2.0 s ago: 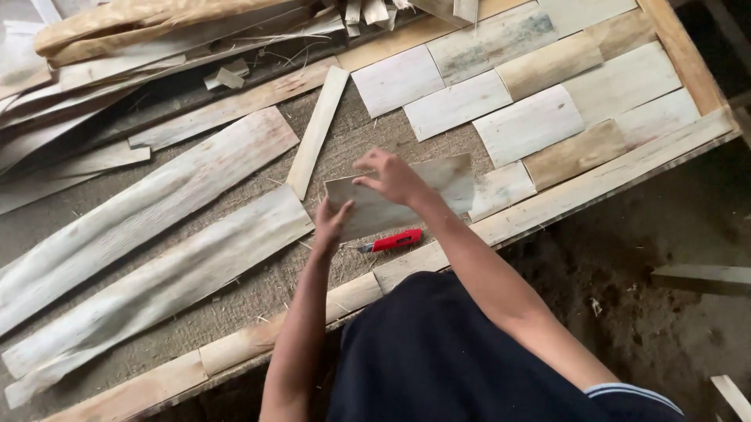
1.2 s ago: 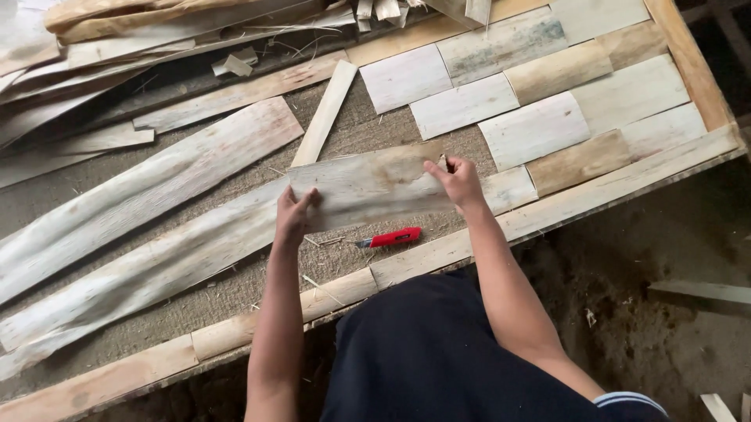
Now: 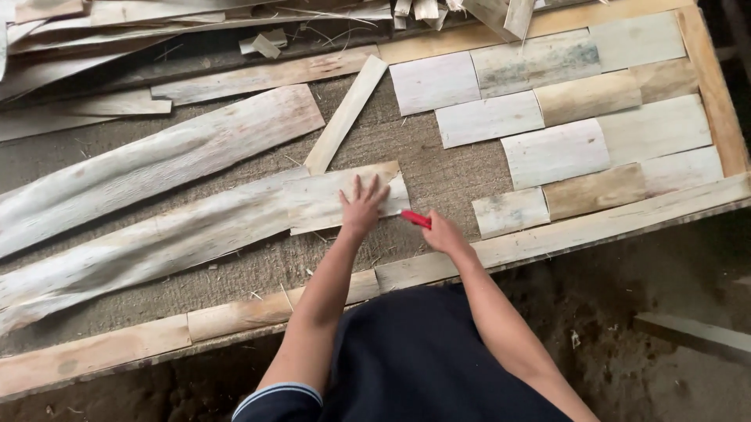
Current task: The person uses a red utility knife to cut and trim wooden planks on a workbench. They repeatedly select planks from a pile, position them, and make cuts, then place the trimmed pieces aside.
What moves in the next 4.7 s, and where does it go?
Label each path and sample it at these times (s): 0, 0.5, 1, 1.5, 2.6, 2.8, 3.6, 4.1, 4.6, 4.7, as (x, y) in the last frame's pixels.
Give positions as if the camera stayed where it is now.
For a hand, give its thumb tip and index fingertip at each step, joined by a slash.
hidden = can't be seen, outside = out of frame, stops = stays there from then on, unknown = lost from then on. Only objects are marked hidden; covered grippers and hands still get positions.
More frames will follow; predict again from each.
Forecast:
red utility knife: (418, 219) (430, 194) (417, 192) (424, 183) (522, 161) stops
short pale plank with brown stain: (346, 198) (347, 199) (345, 198) (350, 197) (448, 177) stops
left hand: (380, 214)/(389, 189) (381, 209)/(391, 188) (386, 213)/(394, 188) (345, 199)/(322, 182) (419, 202)/(377, 181) (423, 201)/(387, 179) (417, 203)/(390, 184) stops
right hand: (420, 230)/(426, 224) (427, 200)/(428, 210) (405, 210)/(415, 207) (408, 202)/(420, 195) (508, 177)/(509, 172) (510, 175)/(511, 168) stops

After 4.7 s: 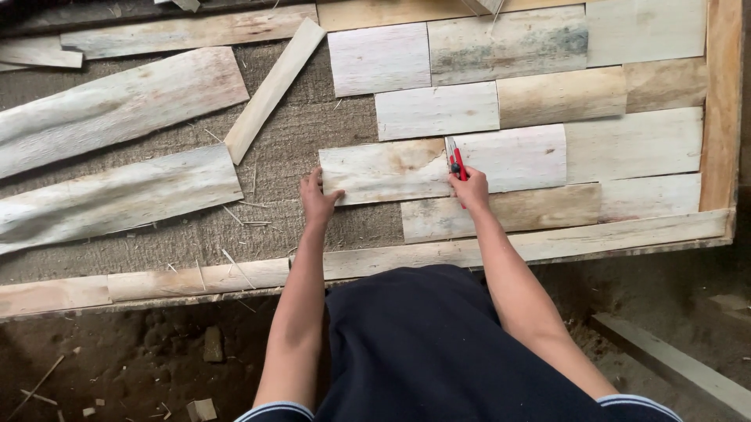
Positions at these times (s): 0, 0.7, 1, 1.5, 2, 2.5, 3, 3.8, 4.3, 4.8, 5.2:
red utility knife: (458, 164) (458, 164) (477, 169) (498, 198) (489, 201) (491, 203) (483, 202) (384, 204) (307, 173) (277, 126) (273, 118)
long warped plank with split end: (92, 200) (92, 200) (92, 200) (92, 200) (92, 200) (92, 200) (92, 200) (92, 200) (92, 200) (108, 201) (108, 201)
left hand: (345, 194)/(321, 169) (346, 194)/(321, 170) (350, 186)/(347, 183) (396, 216)/(397, 213) (398, 222)/(398, 213) (402, 227)/(399, 215) (392, 228)/(389, 218) (285, 247)/(289, 244) (197, 221)/(185, 203) (186, 216)/(166, 188) (182, 215)/(165, 187)
right hand: (449, 178)/(451, 172) (449, 178)/(450, 171) (465, 182)/(469, 177) (481, 209)/(488, 208) (476, 215)/(481, 212) (476, 216)/(481, 212) (467, 208)/(473, 212) (373, 210)/(377, 215) (285, 174)/(293, 178) (253, 124)/(284, 118) (248, 119)/(278, 117)

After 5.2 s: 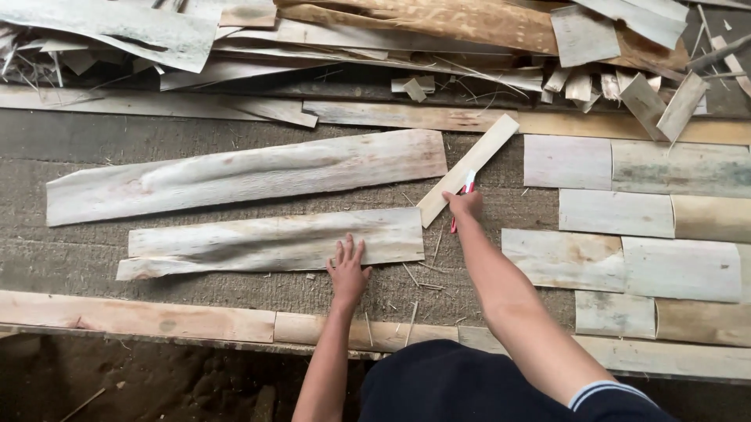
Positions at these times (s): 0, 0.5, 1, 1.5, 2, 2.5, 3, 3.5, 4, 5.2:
red utility knife: (464, 197) (474, 170) (421, 194) (431, 236) (434, 207) (470, 226) (483, 235) (476, 234) stops
long warped plank with split end: (276, 243) (279, 243) (281, 245) (277, 236) (278, 213) (308, 211) (317, 196) (314, 199) stops
narrow straight wooden slat: (467, 170) (495, 122) (332, 120) stops
bunch of thin wood splinters: (422, 275) (422, 275) (422, 275) (422, 275) (422, 275) (422, 275) (418, 275) (422, 260) (420, 256) (415, 257)
left hand: (372, 269)/(363, 242) (371, 270)/(362, 244) (346, 272)/(334, 226) (343, 265)/(337, 212) (334, 261)/(324, 254) (358, 267)/(364, 257) (410, 269)/(405, 266) (426, 257)/(424, 265) (423, 264)/(425, 250) (415, 264)/(414, 249)
right hand: (442, 194)/(465, 196) (466, 157)/(472, 163) (403, 200)/(407, 195) (410, 240)/(418, 242) (416, 196)/(422, 196) (454, 214)/(459, 213) (465, 223)/(474, 226) (459, 224)/(468, 227) (459, 223)/(468, 227) (456, 228)/(466, 234)

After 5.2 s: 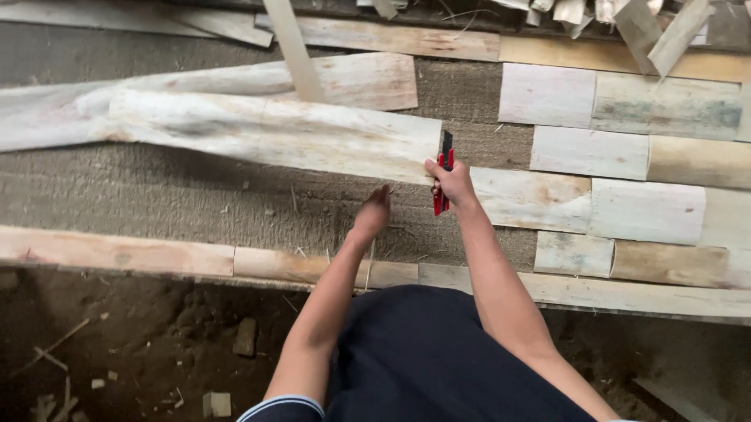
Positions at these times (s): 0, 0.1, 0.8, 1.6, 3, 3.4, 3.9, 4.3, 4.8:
red utility knife: (444, 175) (442, 175) (438, 194) (439, 196) (439, 188) (438, 195) (434, 219) (448, 219) (448, 202)
long warped plank with split end: (275, 134) (276, 133) (275, 147) (270, 148) (272, 140) (272, 142) (278, 157) (289, 159) (283, 186)
bunch of thin wood splinters: (385, 195) (383, 198) (365, 242) (309, 232) (295, 192) (258, 191) (428, 92) (433, 115) (433, 115)
left hand: (385, 202)/(385, 186) (381, 211)/(379, 196) (370, 248)/(364, 241) (315, 241)/(301, 235) (296, 204)/(290, 198) (270, 207)/(268, 213) (434, 140)/(420, 86) (311, 200)/(320, 174) (266, 229)/(266, 202)
right hand: (425, 163)/(435, 169) (424, 163)/(434, 171) (419, 180)/(431, 186) (419, 183)/(431, 190) (421, 176)/(430, 182) (420, 185)/(428, 189) (415, 211)/(423, 215) (435, 209)/(442, 207) (431, 195)/(439, 194)

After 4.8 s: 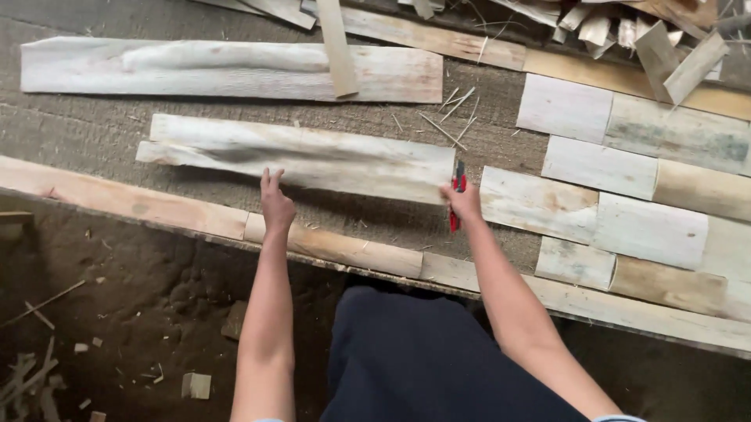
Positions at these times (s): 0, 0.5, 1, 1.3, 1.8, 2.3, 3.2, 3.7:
red utility knife: (456, 196) (410, 185) (334, 177) (320, 164) (315, 163) (315, 158) (305, 148) (290, 157)
long warped plank with split end: (302, 158) (294, 148) (295, 148) (291, 149) (292, 151) (291, 149) (293, 148) (288, 144)
left hand: (280, 197)/(284, 171) (287, 162)/(290, 136) (294, 163)/(298, 135) (293, 164)/(297, 136) (295, 166)/(301, 138) (290, 163)/(302, 137) (279, 161)/(298, 134) (270, 155)/(294, 129)
right hand: (441, 188)/(449, 187) (396, 176)/(399, 175) (319, 171)/(329, 179) (308, 167)/(319, 174) (303, 164)/(314, 167) (302, 154)/(316, 160) (295, 143)/(306, 150) (276, 151)/(296, 155)

